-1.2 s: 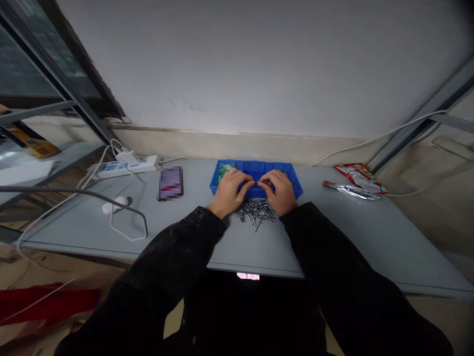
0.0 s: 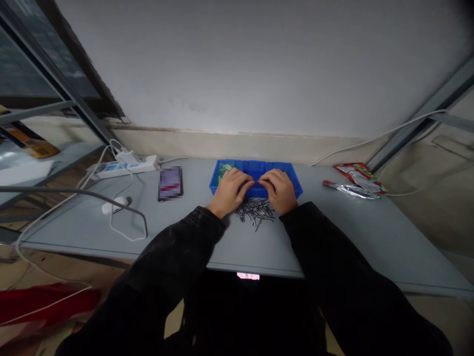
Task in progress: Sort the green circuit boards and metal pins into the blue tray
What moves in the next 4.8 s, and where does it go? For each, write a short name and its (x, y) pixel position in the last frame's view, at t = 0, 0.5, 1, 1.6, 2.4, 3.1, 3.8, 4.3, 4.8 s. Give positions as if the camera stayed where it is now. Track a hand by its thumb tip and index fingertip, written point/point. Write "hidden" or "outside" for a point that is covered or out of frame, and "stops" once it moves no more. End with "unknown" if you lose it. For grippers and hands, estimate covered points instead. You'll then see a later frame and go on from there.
thin metal pin: (256, 182) (255, 183) (270, 174) hidden hidden hidden hidden hidden hidden
left hand: (254, 184)/(254, 184) (254, 184)/(254, 185) (247, 178)/(247, 179) (260, 210)/(253, 208) (250, 185)/(249, 186) stops
right hand: (260, 180)/(260, 184) (259, 181)/(259, 186) (271, 173)/(267, 175) (270, 173)/(268, 172) (258, 182)/(257, 185) stops

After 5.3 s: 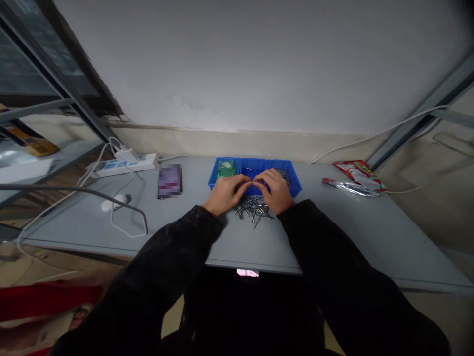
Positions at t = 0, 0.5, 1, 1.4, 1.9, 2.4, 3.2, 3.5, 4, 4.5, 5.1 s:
left hand: (250, 185)/(250, 185) (250, 184)/(251, 184) (250, 185)/(251, 185) (250, 185)/(251, 185) (250, 183)/(250, 183) (250, 191)/(250, 191) (254, 196)/(253, 195) (251, 190)/(250, 186) stops
right hand: (256, 181)/(254, 186) (256, 181)/(254, 186) (255, 181)/(254, 186) (255, 181)/(254, 187) (257, 179)/(257, 184) (270, 167)/(268, 166) (258, 177)/(260, 184) (254, 183)/(261, 194) (257, 181)/(256, 187) stops

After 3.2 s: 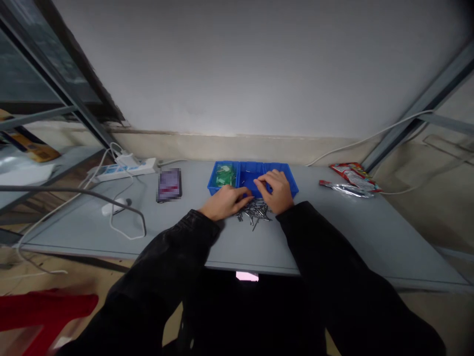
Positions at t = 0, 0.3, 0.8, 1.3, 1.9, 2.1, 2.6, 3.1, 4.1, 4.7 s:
left hand: (252, 198)/(251, 197) (249, 192)/(248, 188) (248, 188)/(246, 185) stops
right hand: (256, 179)/(258, 186) (252, 185)/(258, 196) (254, 183)/(253, 188) (253, 185)/(250, 187) (254, 185)/(250, 189) (253, 185)/(250, 188) (254, 184)/(251, 187) (253, 184)/(253, 190) stops

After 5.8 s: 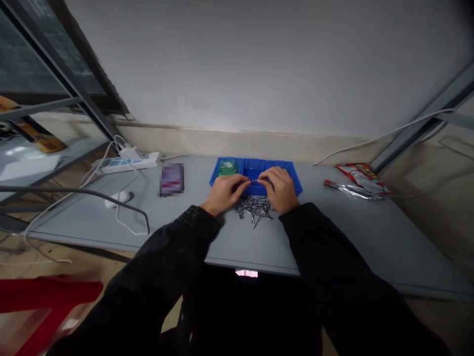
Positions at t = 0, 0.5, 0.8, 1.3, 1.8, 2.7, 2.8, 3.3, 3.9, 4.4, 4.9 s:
left hand: (250, 184)/(250, 184) (250, 184)/(250, 184) (248, 182)/(248, 183) (256, 198)/(256, 199) (253, 200)/(252, 200) (252, 187)/(253, 185) (250, 185)/(253, 184) (248, 185)/(254, 179) (248, 183)/(250, 180) (250, 185)/(251, 184) (249, 186)/(252, 186)
right hand: (259, 179)/(260, 183) (260, 177)/(260, 182) (264, 175)/(264, 179) (264, 168)/(264, 166) (258, 177)/(256, 179) (255, 185)/(252, 191) (256, 184)/(254, 193) (250, 186)/(252, 183) (258, 180)/(255, 183) (257, 181)/(254, 182) (255, 183)/(253, 184)

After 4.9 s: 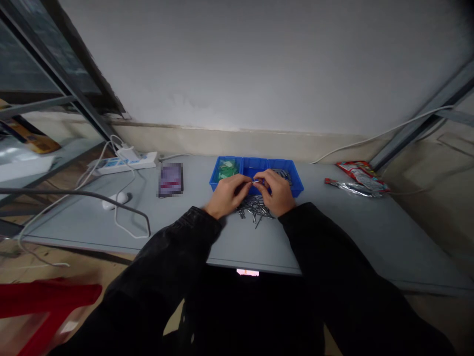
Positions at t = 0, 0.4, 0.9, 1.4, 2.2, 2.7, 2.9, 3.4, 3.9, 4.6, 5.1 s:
left hand: (251, 185)/(253, 186) (250, 187)/(252, 189) (251, 188)/(254, 189) (251, 187)/(253, 188) (251, 185)/(252, 186) (251, 190)/(253, 189) (254, 200)/(254, 201) (254, 203)/(254, 199) (254, 200)/(255, 197) (248, 183)/(247, 180) (251, 189)/(252, 186)
right hand: (256, 182)/(254, 183) (256, 183)/(254, 188) (256, 182)/(256, 189) (257, 182)/(254, 187) (258, 181)/(255, 184) (265, 171)/(266, 166) (264, 173)/(264, 170) (263, 174)/(263, 176) (262, 176)/(262, 177) (257, 182)/(256, 187) (254, 184)/(258, 191)

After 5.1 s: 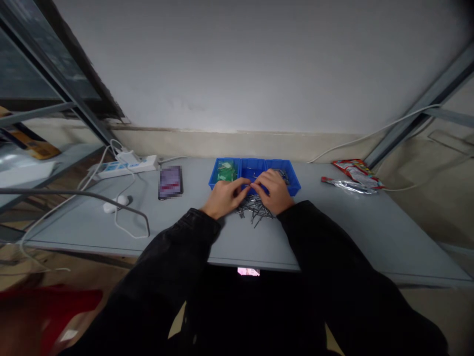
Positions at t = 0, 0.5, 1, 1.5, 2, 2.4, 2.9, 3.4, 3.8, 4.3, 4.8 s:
left hand: (249, 189)/(250, 185) (246, 189)/(247, 187) (249, 187)/(249, 186) (249, 186)/(247, 186) (247, 184)/(247, 188) (249, 186)/(249, 188) (250, 188)/(251, 189) (247, 184)/(246, 186) (245, 182)/(246, 183) (255, 197)/(258, 195) (259, 201)/(259, 201)
right hand: (252, 184)/(256, 190) (252, 184)/(253, 190) (251, 187)/(249, 187) (253, 185)/(253, 188) (250, 187)/(250, 189) (253, 184)/(251, 187) (253, 183)/(254, 191) (257, 179)/(258, 186) (257, 179)/(259, 184) (259, 174)/(262, 168) (259, 174)/(260, 173)

